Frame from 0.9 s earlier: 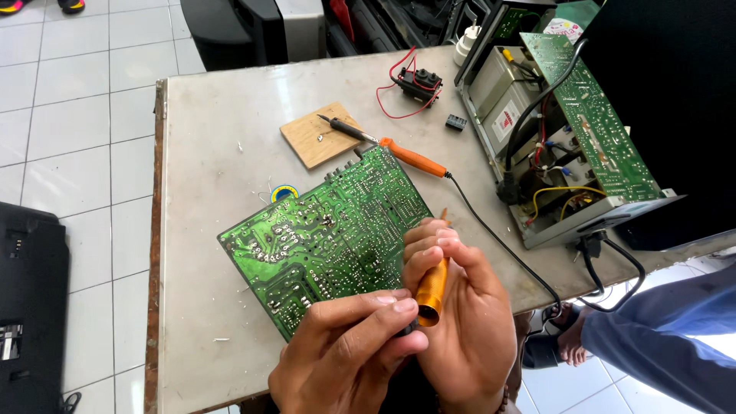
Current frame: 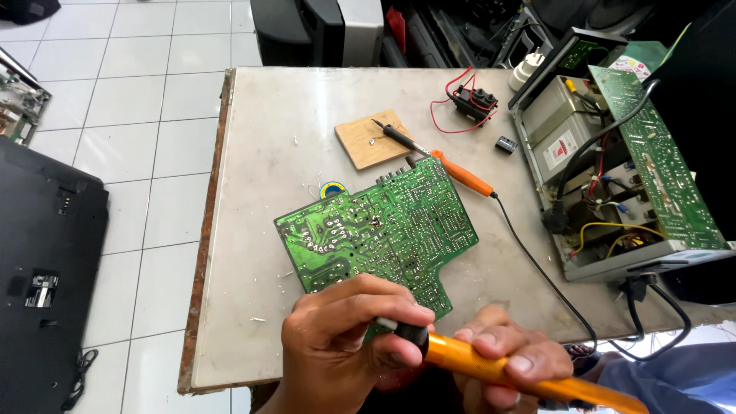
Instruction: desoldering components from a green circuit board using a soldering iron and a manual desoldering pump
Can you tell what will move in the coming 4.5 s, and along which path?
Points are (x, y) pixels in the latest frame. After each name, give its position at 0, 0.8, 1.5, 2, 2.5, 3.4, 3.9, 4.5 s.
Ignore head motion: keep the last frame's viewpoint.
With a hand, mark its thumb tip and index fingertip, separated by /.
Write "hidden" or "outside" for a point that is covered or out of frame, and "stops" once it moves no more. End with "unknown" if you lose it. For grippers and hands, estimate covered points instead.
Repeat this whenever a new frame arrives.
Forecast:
orange desoldering pump: (495, 369) (460, 338) (377, 306) (375, 322) (364, 314) (337, 287) (321, 302) (323, 349)
left hand: (419, 348)/(420, 312) (381, 311)/(402, 287) (303, 283)/(344, 273) (307, 285)/(339, 274) (289, 285)/(322, 277) (253, 265)/(296, 241) (240, 277)/(311, 281) (245, 326)/(294, 353)
right hand: (500, 390)/(511, 366) (451, 355)/(468, 339) (388, 357)/(391, 314) (403, 335)/(371, 307) (405, 311)/(374, 341) (389, 315)/(385, 283) (380, 321)/(374, 305) (372, 335)/(334, 360)

